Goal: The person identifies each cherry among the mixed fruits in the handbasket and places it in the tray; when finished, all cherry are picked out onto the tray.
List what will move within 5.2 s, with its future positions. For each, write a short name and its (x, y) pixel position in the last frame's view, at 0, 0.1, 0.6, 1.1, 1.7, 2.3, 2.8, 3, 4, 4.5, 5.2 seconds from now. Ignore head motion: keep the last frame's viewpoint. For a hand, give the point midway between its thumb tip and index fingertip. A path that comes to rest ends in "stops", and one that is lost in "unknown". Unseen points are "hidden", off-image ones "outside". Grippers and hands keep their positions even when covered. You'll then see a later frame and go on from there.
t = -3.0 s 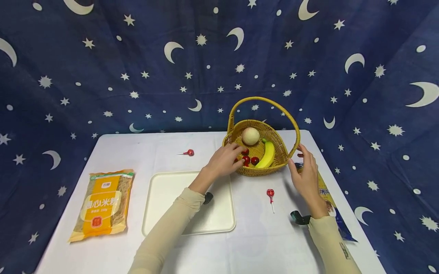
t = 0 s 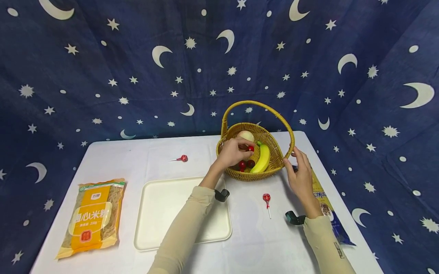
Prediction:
dark red cherry: (250, 148) (251, 148) (235, 154) (183, 169) (161, 201) (164, 202) stops
red cherry: hidden hidden hidden (230, 152) (230, 152) (230, 152) (230, 152) (230, 152) hidden hidden (242, 144)
left hand: (256, 151) (256, 149) (240, 154) (187, 169) (167, 202) (172, 192) (212, 165) (228, 155) (239, 153) (238, 155) (248, 146)

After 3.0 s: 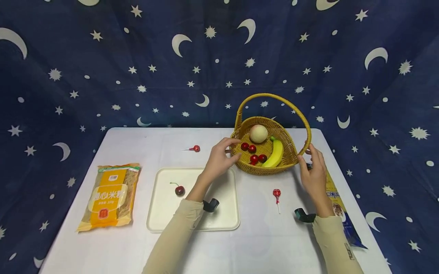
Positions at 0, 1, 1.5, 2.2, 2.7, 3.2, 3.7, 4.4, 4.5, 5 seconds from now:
red cherry: (245, 146) hidden hidden (257, 139) (252, 140) (228, 150) (193, 166) (191, 182) (191, 183) (198, 183)
left hand: (242, 149) (253, 147) (252, 150) (263, 141) (257, 143) (236, 152) (202, 168) (198, 184) (198, 185) (197, 181)

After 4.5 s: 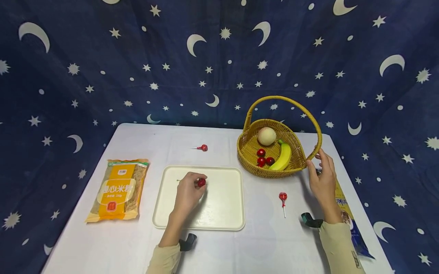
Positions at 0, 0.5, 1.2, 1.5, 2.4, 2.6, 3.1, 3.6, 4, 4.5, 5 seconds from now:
red cherry: (261, 153) (261, 153) (261, 153) (261, 153) hidden hidden hidden hidden (266, 144) (262, 144) (240, 149)
left hand: (206, 184) (205, 180) (217, 173) (232, 165) (270, 147) (270, 148) (268, 152) (267, 155) (273, 146) (268, 146) (246, 151)

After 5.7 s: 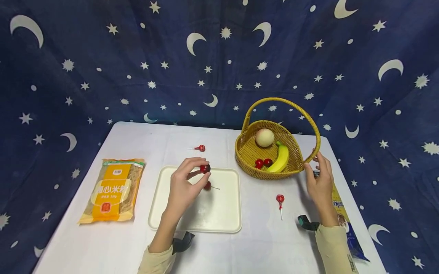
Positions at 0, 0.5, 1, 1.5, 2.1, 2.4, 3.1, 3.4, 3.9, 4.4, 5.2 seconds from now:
red cherry: (204, 168) (195, 180) stops
left hand: (210, 171) (200, 182) (200, 187) (201, 186) (203, 179) (212, 173) (253, 157) (267, 153) (276, 150) (275, 157) (273, 164)

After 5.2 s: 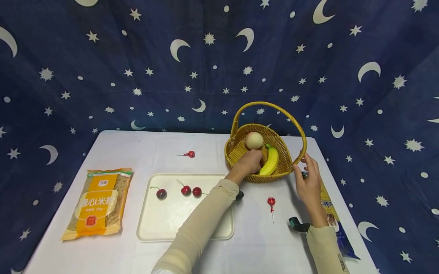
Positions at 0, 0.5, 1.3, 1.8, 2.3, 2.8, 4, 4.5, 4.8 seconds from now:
dark red cherry: hidden (261, 155) (244, 148) (210, 153) (172, 166) (158, 192) (160, 210) stops
left hand: (263, 167) (266, 157) (249, 150) (215, 155) (176, 168) (162, 196) (169, 209) (190, 191) (207, 180)

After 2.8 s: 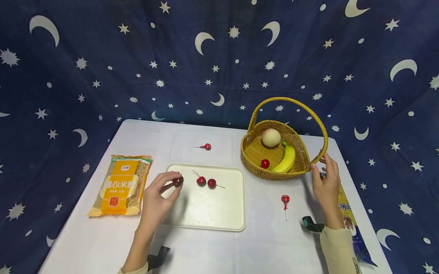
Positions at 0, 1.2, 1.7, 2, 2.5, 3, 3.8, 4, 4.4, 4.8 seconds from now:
dark red cherry: (178, 180) (178, 198) stops
red cherry: (265, 164) (265, 164) (265, 164) (265, 164) (265, 164) hidden hidden hidden hidden (272, 155)
left hand: (181, 184) (186, 197) (207, 183) (224, 173) (258, 160) (275, 154) (275, 158) (271, 165) (270, 165) (276, 159)

